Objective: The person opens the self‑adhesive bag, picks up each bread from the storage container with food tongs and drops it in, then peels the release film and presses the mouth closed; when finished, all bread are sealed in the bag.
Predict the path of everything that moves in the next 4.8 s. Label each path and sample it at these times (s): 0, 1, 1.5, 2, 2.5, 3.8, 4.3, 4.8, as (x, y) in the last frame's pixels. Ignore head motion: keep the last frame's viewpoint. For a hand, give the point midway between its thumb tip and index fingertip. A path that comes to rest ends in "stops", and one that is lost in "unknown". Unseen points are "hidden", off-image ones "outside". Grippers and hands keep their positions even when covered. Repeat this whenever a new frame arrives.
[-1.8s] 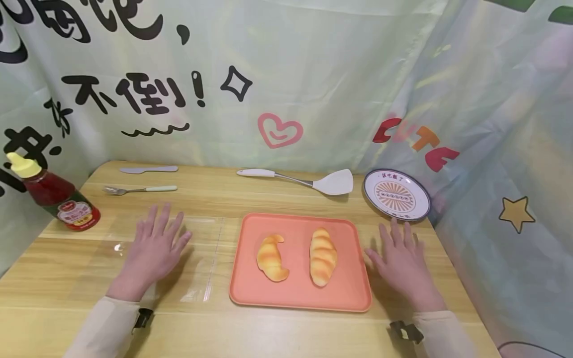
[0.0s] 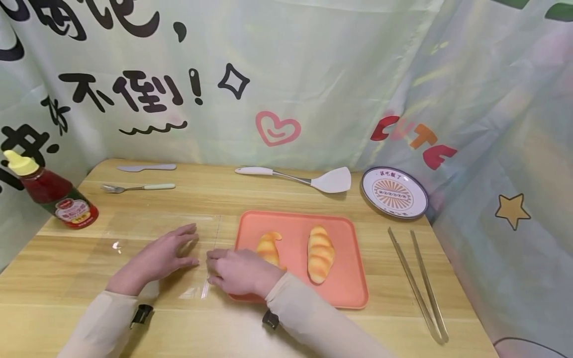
left hand: (202, 251) (201, 247) (197, 246) (194, 243) (190, 238) (185, 230) (183, 226) (182, 226)

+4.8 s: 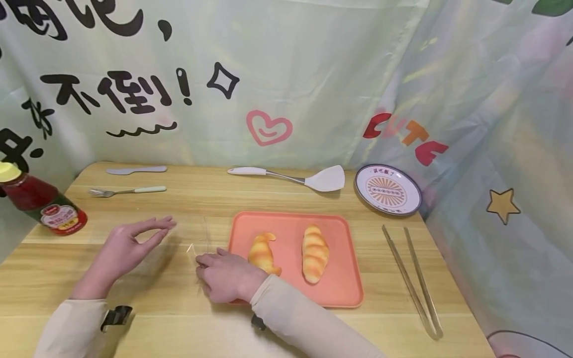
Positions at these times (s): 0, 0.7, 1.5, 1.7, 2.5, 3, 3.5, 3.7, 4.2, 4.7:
metal food tongs: (413, 282) (413, 282) (413, 282) (413, 282) (413, 282) (413, 282) (413, 282) (414, 282) (413, 282) (424, 272)
right hand: (204, 280) (204, 282) (205, 281) (211, 277) (293, 232) (361, 231) (410, 256) (422, 269) (421, 287) (435, 280)

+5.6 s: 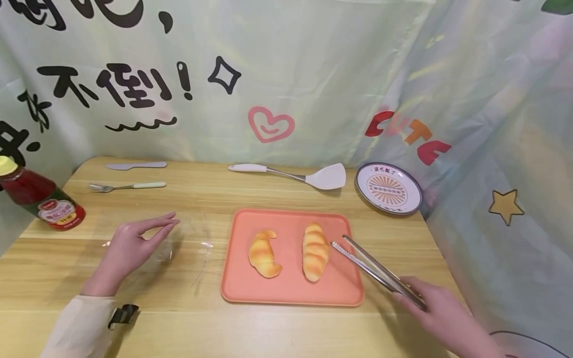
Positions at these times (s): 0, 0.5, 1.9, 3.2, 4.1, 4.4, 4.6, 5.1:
metal food tongs: (383, 274) (372, 279) (358, 251) (297, 240) (260, 240) (253, 239) (251, 239) (239, 237)
long striped bread roll: (315, 253) (315, 253) (300, 245) (239, 247) (206, 255) (199, 254) (200, 254) (189, 254)
right hand: (399, 292) (390, 299) (380, 262) (323, 244) (288, 241) (282, 240) (280, 240) (267, 239)

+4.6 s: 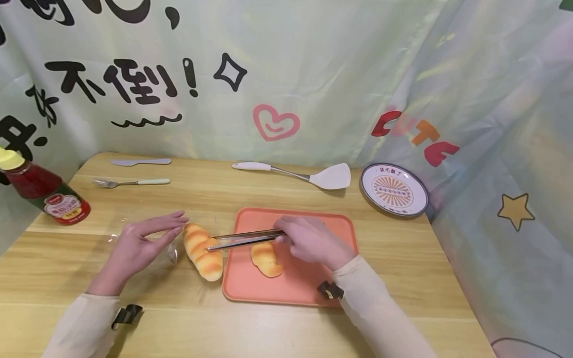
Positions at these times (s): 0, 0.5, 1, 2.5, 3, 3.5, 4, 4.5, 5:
metal food tongs: (254, 238) (241, 235) (224, 236) (205, 233) (209, 232) (222, 232) (237, 234) (259, 232) (282, 235)
long striped bread roll: (202, 252) (191, 251) (177, 253) (164, 258) stops
right hand: (283, 239) (270, 238) (254, 237) (226, 236) (237, 237) (251, 237) (261, 238) (283, 239) (307, 243)

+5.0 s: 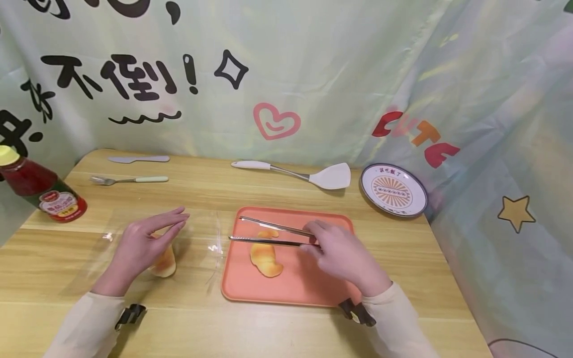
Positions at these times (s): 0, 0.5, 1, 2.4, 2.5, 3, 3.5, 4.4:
metal food tongs: (283, 235) (305, 242) (318, 257) (319, 264) (319, 264) (310, 258) (280, 254) (256, 248)
croissant: (263, 254) (263, 254) (263, 254) (263, 253) (264, 251) (251, 248) (223, 247) (201, 245)
right hand: (308, 243) (328, 250) (342, 266) (338, 277) (339, 275) (335, 265) (308, 261) (284, 253)

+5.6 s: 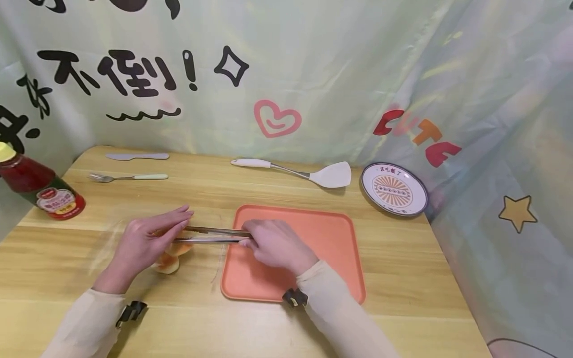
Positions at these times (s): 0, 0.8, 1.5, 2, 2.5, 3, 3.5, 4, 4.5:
metal food tongs: (220, 236) (203, 232) (205, 230) (221, 231) (233, 231) (257, 229) (290, 229) (319, 235) (360, 242)
croissant: (175, 244) (152, 227) stops
right hand: (247, 242) (229, 237) (229, 235) (246, 235) (259, 237) (284, 238) (314, 240) (341, 247) (378, 257)

